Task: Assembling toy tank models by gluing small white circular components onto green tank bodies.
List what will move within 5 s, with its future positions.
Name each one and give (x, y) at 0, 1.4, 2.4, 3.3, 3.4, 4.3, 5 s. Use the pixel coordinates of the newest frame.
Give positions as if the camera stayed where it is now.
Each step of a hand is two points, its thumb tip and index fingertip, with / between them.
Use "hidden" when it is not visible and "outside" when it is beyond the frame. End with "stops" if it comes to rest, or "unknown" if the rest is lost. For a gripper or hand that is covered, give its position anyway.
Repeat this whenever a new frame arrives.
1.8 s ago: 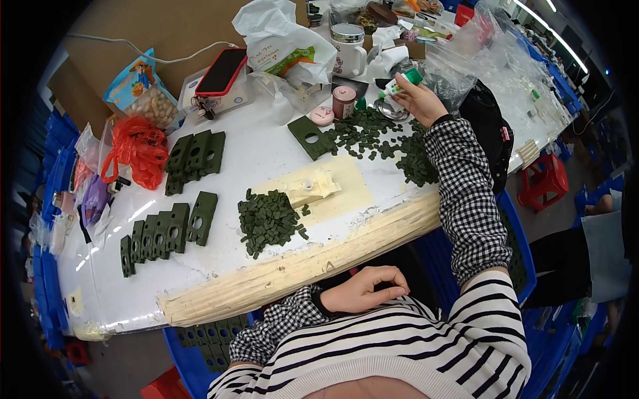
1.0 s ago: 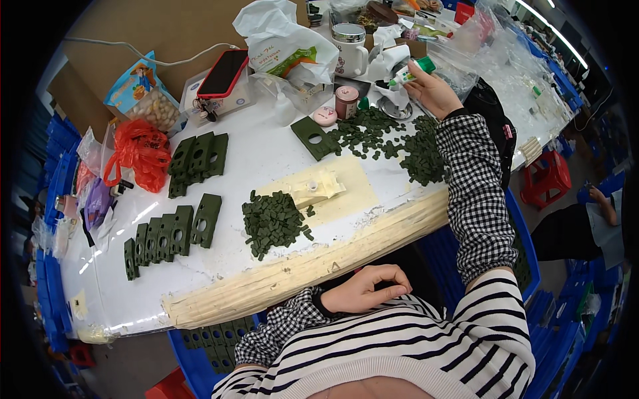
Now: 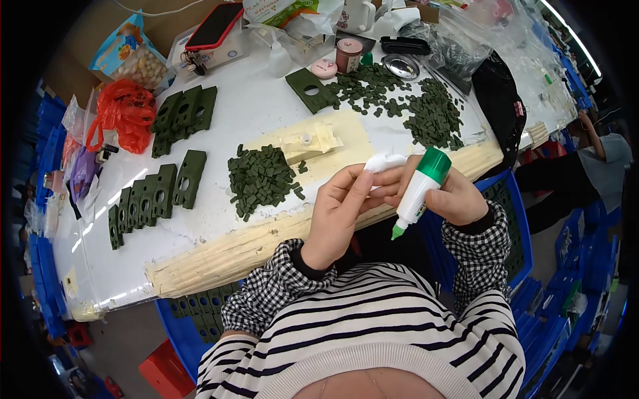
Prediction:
white and green glue bottle: (421, 188) (407, 171) (410, 188) (377, 161) (369, 158) stops
white tissue: (384, 163) (372, 225) (375, 221) (347, 237) (343, 233) (423, 38) (412, 50)
left hand: (361, 175)/(379, 167) (359, 199)/(369, 203) (360, 204)/(363, 200) (336, 225)/(336, 225) (332, 226)/(331, 224) (297, 229)/(300, 212) (192, 193)/(164, 183)
right hand: (427, 192)/(398, 182) (426, 157)/(393, 166) (432, 183)/(402, 177) (398, 166)/(375, 145) (398, 162)/(371, 144) (445, 57)/(444, 28) (383, 115)/(383, 109)

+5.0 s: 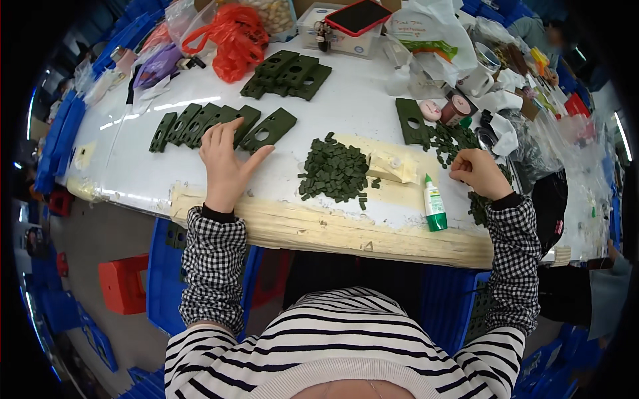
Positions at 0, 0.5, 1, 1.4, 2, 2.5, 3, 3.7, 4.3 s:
green tank body: (269, 131) (269, 128) (307, 64) (333, 93) (364, 138) (368, 148) (373, 153) stops
small green plastic part: hidden hidden hidden hidden (432, 146) (423, 140) (412, 140) (395, 139) (397, 138)
left hand: (264, 147)/(242, 122) (265, 147)/(248, 125) (302, 92)/(283, 58) (323, 118)/(312, 84) (348, 161)/(347, 117) (352, 172)/(352, 127) (354, 176)/(355, 133) stops
right hand: (455, 176)/(458, 171) (452, 177)/(458, 174) (454, 182)/(458, 178) (454, 184)/(461, 183) (437, 148)/(431, 134) (430, 142)/(425, 139) (415, 146)/(416, 142) (404, 146)/(408, 143) (404, 144)/(410, 143)

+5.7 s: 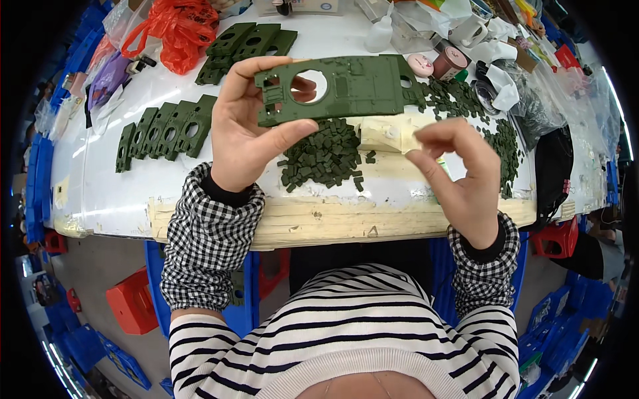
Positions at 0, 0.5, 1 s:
green tank body: (329, 89) (329, 84) (352, 137)
small green plastic part: hidden (360, 178) (424, 164)
left hand: (318, 126)/(290, 58) (307, 106)/(282, 48) (333, 129)/(343, 70)
right hand: (404, 162)/(417, 141) (365, 191)/(373, 186) (422, 173)/(423, 157)

